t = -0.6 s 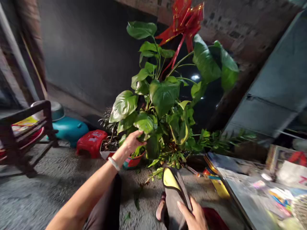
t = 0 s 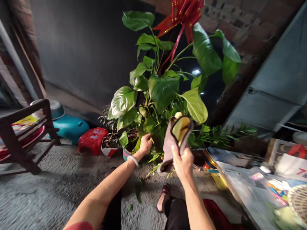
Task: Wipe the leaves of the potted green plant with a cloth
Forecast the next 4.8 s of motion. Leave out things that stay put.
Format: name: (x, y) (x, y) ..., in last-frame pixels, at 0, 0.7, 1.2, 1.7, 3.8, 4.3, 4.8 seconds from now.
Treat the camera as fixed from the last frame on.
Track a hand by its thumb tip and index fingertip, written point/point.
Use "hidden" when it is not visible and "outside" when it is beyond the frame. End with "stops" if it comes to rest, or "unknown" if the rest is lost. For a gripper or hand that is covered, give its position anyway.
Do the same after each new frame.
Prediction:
grey and yellow cleaning cloth: (176, 139) (161, 177) hidden hidden (160, 178) (155, 172) (155, 171)
left hand: (156, 138)/(153, 140) (157, 143)/(154, 142) (182, 137)/(175, 122) (169, 126)/(162, 128) (166, 141)/(158, 142) unknown
right hand: (173, 146)/(173, 145) (163, 169)/(162, 168) unknown

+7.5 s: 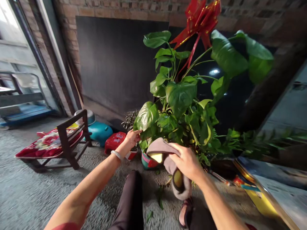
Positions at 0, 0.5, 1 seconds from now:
grey and yellow cleaning cloth: (172, 165) (164, 167) (165, 148)
left hand: (143, 130)/(140, 127) (144, 130)/(141, 128) (153, 135)/(151, 135)

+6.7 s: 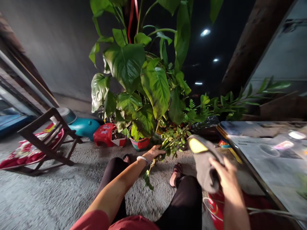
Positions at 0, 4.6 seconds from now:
left hand: (167, 153)/(166, 150) (161, 144)/(160, 141)

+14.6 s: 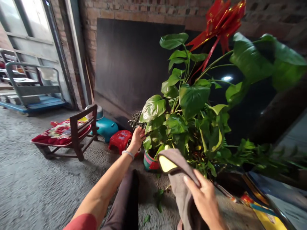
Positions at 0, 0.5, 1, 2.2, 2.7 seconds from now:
grey and yellow cleaning cloth: (181, 182) (164, 124) (169, 121) (248, 216) (220, 165)
left hand: (139, 126)/(141, 128) (152, 124)/(152, 124) (153, 129)/(150, 128) (217, 143)/(204, 127) (204, 133)/(199, 132)
right hand: (186, 174)/(184, 171) (170, 128)/(167, 127) (174, 125)/(170, 122) (251, 208)/(247, 201) (238, 164)/(227, 156)

